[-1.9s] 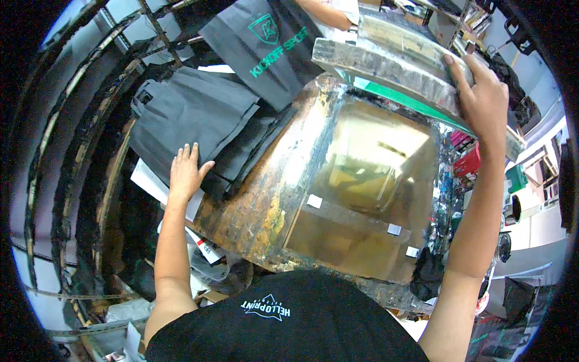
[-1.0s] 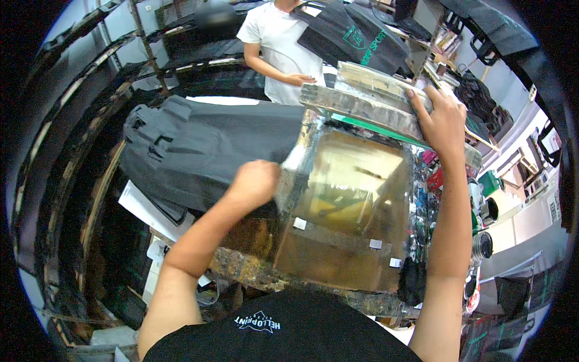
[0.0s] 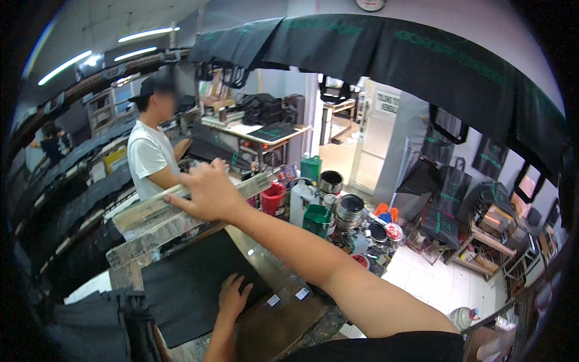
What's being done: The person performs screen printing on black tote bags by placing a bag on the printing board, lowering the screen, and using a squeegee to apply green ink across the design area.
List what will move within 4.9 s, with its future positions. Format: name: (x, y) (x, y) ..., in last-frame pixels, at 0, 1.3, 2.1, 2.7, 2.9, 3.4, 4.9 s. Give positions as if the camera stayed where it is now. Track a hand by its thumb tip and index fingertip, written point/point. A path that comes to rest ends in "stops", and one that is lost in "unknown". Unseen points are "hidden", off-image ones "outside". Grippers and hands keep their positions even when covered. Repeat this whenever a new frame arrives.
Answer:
black tote bag: (201, 285) (196, 279) (197, 280) (202, 283) (201, 285) (202, 285) (220, 286)
left hand: (251, 286)/(243, 277) (238, 305)/(224, 292) (237, 306)/(221, 294) (241, 308)/(223, 296) (242, 308)/(224, 297) (243, 309)/(225, 296) (259, 293)/(238, 282)
right hand: (169, 200)/(188, 185) (169, 206)/(187, 192) (168, 210)/(187, 196) (169, 204)/(189, 191) (169, 203)/(189, 191) (167, 200)/(189, 187) (160, 191)/(183, 183)

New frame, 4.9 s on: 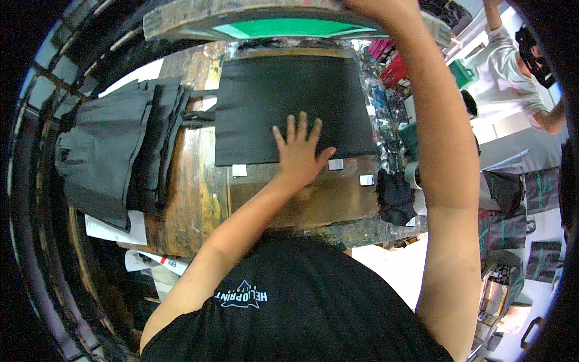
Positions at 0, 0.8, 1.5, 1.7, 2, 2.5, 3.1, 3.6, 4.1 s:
wooden screen printing frame with green ink: (289, 20) (296, 93) (299, 108) (302, 105) (299, 104) (300, 116) (296, 108) (298, 103) (297, 102)
wooden squeegee: hidden (289, 129) (300, 88) (304, 108) (284, 143) (286, 88) (285, 44) (286, 74) (301, 148)
black tote bag: (291, 110) (204, 106) stops
left hand: (329, 146)/(317, 119) (256, 180)/(219, 150) (253, 180)/(216, 151) (252, 180)/(216, 152) (251, 185)/(215, 155) (253, 193)/(216, 162) (255, 194)/(218, 161) (253, 184)/(216, 155) (249, 184)/(213, 156)
right hand: outside (319, 143)/(320, 109) (339, 108)/(338, 74) (338, 125)/(339, 92) (319, 156)/(317, 127) (318, 98)/(312, 76) (307, 53)/(303, 31) (321, 87)/(315, 58) (339, 158)/(331, 133)

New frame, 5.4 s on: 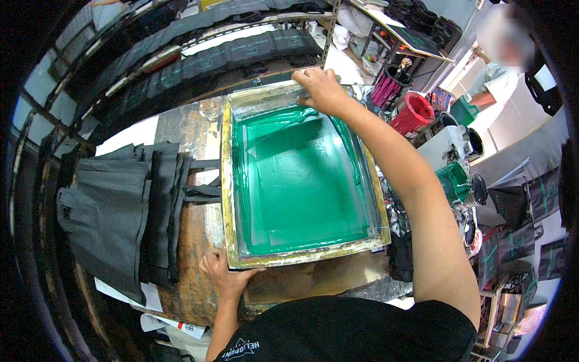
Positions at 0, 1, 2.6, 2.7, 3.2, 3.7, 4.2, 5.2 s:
wooden screen printing frame with green ink: (300, 174) (299, 177) (297, 163) (298, 164) (298, 154) (304, 142) (298, 123) (292, 114)
wooden squeegee: (274, 100) (290, 101) (302, 240) (304, 236) (303, 223) (294, 116) (290, 83) (281, 71)
black tote bag: (204, 184) (204, 184) (204, 184) (204, 184) (204, 184) (204, 184) (300, 181) (173, 232)
left hand: (264, 268)/(226, 241) (288, 101)/(266, 95) (257, 262)/(232, 236) (256, 262)/(233, 238) (249, 252)/(207, 223) (240, 224)/(205, 207) (232, 216)/(223, 199) (255, 263)/(248, 263)
right hand: (303, 102)/(294, 77) (314, 101)/(308, 91) (327, 241)/(316, 228) (328, 239)/(318, 226) (319, 232)/(329, 202) (303, 122)/(343, 91) (300, 80)/(342, 58) (301, 69)/(338, 49)

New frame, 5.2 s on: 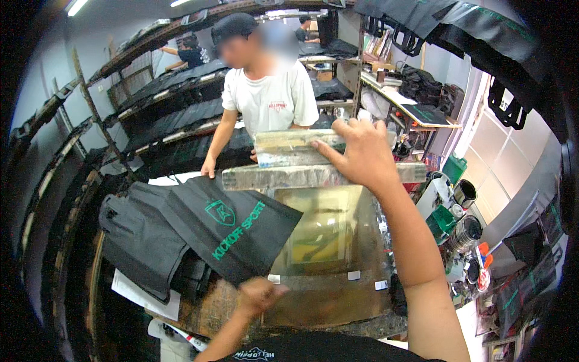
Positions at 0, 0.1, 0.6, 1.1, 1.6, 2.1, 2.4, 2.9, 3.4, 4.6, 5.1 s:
black tote bag: (143, 244) (143, 244) (143, 244) (143, 244) (143, 244) (143, 244) (143, 244) (154, 227) (160, 214) (170, 215) (266, 235)
left hand: (278, 285)/(272, 286) (309, 308)/(302, 302) (310, 310)/(306, 305) (312, 309)/(306, 303) (215, 244)/(203, 234) (190, 254)/(178, 246) (187, 249)/(180, 247) (178, 245)/(179, 247) (167, 237)/(167, 240) (201, 228)/(196, 229) (322, 218)/(322, 205)

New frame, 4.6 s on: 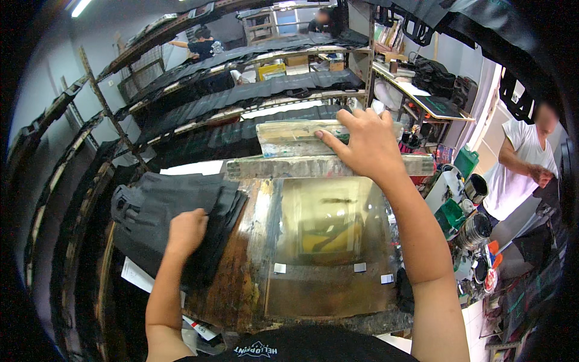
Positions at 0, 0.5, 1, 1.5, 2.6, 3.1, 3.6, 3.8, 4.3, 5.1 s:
wooden screen printing frame with green ink: (324, 166) (325, 166) (324, 154) (327, 161) (324, 208) (327, 214) stops
wooden squeegee: (315, 138) (315, 136) (315, 126) (310, 141) (317, 185) (330, 225) (321, 237) (319, 206) (313, 162) (320, 164)
black tote bag: (172, 206) (270, 225) (316, 222) (324, 217) (250, 208) stops
left hand: (205, 218)/(200, 219) (327, 208)/(326, 195) (322, 271)/(320, 248) (345, 285)/(340, 252) (262, 222)/(256, 202) (287, 281)/(261, 251) (286, 288)/(261, 255) (286, 290)/(261, 257) (285, 291)/(265, 265) (318, 169)/(301, 155)
right hand: (321, 135)/(343, 126) (322, 133)/(345, 122) (317, 119)/(346, 119) (315, 119)/(341, 112) (327, 193)/(349, 170) (354, 241)/(350, 216) (349, 246)/(340, 225) (345, 214)/(336, 194) (330, 170)/(324, 151) (340, 168)/(336, 153)

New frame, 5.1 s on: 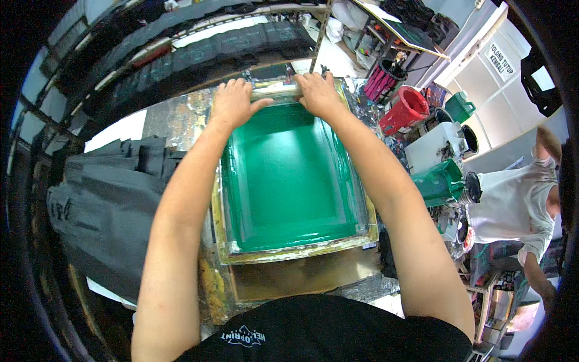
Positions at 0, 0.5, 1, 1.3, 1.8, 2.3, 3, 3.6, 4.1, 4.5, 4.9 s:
wooden screen printing frame with green ink: (289, 170) (289, 170) (289, 170) (289, 170) (289, 170) (284, 161) (282, 141) (279, 89) (286, 89) (293, 94) (303, 96)
wooden squeegee: (273, 92) (278, 100) (285, 160) (296, 220) (288, 227) (290, 230) (263, 128) (250, 51) (264, 46) (273, 57) (277, 59)
black tote bag: (175, 161) (175, 161) (175, 161) (175, 161) (175, 161) (175, 161) (175, 161) (286, 162) (248, 169) (133, 176) (107, 183)
left hand: (272, 101)/(247, 83) (271, 105)/(245, 100) (279, 171)/(250, 164) (289, 229)/(261, 225) (269, 259)/(240, 230) (247, 258)/(217, 231) (190, 207)/(146, 172) (233, 221)/(215, 198) (148, 191)/(147, 164) (64, 200)/(58, 180) (105, 208)/(88, 205)
right hand: (301, 96)/(296, 77) (305, 98)/(300, 88) (320, 158)/(314, 146) (334, 212)/(328, 204) (324, 232)/(327, 212) (316, 237)/(310, 219) (294, 138)/(335, 95) (276, 40)/(324, 18) (292, 40)/(337, 28) (299, 54)/(346, 43) (308, 61)/(353, 46)

